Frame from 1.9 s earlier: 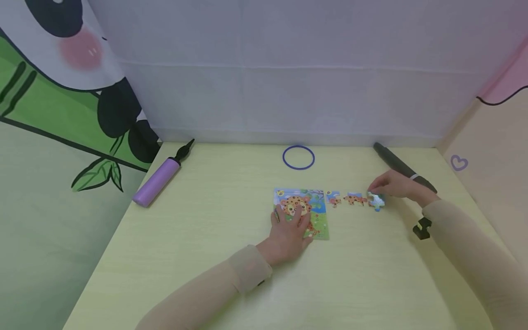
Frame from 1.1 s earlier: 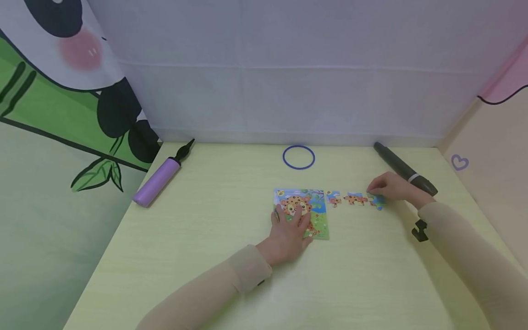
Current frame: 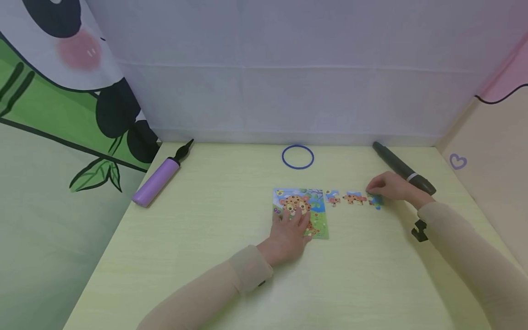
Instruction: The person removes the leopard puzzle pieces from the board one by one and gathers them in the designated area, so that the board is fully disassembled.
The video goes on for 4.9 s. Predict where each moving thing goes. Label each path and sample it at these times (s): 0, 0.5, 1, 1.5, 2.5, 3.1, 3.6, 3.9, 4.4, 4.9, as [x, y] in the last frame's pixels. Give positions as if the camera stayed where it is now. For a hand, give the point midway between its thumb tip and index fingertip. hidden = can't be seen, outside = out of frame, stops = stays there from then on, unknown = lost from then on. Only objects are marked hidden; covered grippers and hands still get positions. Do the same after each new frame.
right hand: [359, 191] [347, 189] [315, 192] [300, 193] [280, 197] [276, 199] [274, 201] stops

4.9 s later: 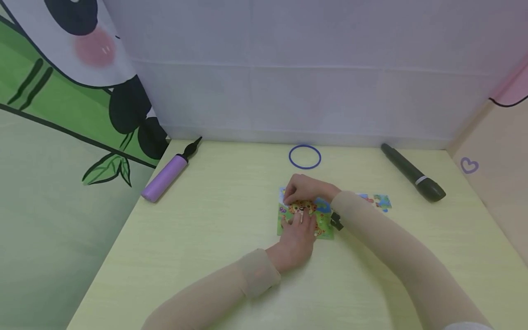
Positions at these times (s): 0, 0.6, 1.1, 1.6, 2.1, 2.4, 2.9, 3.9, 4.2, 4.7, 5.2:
leopard cheek and grass edge puzzle piece: [288, 211] [288, 211] [288, 210] [288, 210] [289, 209] [289, 209] [289, 209] [289, 209] [292, 203] [304, 193] [336, 193]
right hand: [277, 203] [278, 202] [278, 203] [278, 202] [277, 202] [277, 202] [277, 202] [277, 202] [278, 195] [292, 184] [321, 184]

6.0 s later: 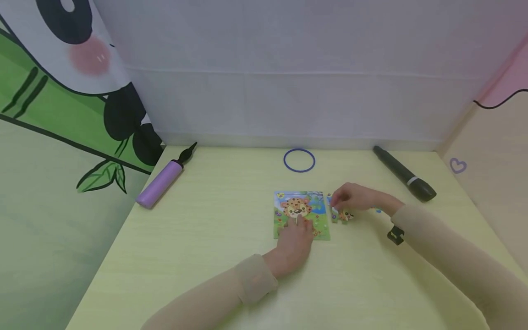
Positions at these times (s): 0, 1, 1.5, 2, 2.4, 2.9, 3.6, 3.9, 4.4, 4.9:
left hand: [301, 228] [308, 239] [308, 240] [309, 240] [311, 237] [320, 239] [321, 243] [324, 253] stops
right hand: [326, 208] [324, 210] [323, 210] [324, 211] [323, 209] [318, 204] [295, 201] [290, 203] stops

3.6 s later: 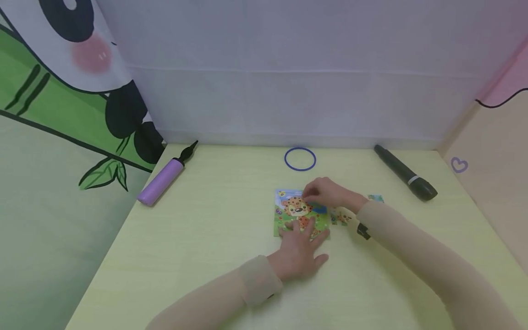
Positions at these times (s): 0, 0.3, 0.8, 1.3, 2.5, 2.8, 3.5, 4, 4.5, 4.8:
leopard face center puzzle piece: [301, 213] [301, 213] [301, 213] [301, 211] [301, 208] [308, 205] [343, 201] [357, 212] stops
right hand: [296, 200] [291, 202] [292, 202] [292, 202] [293, 196] [300, 192] [334, 192] [348, 201] [350, 205] [350, 205]

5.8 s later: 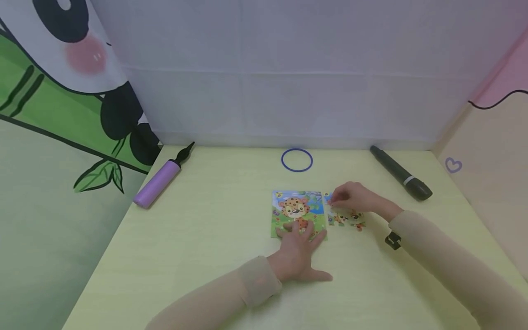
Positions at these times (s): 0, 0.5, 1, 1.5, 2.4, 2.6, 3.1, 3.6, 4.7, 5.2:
pond and grass edge puzzle piece: [316, 214] [316, 214] [316, 214] [316, 214] [317, 214] [317, 214] [317, 214] [318, 205] [351, 210] [376, 216]
right hand: [324, 204] [306, 206] [299, 208] [298, 208] [301, 207] [301, 207] [302, 208] [305, 196] [339, 200] [360, 209]

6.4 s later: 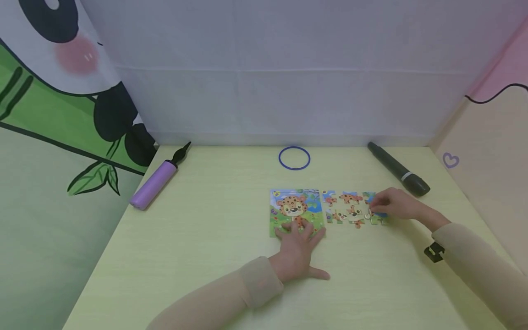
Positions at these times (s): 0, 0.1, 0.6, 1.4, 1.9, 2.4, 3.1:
right hand: [363, 210] [362, 210] [361, 206] [328, 196] [300, 203] [284, 207] [275, 213]

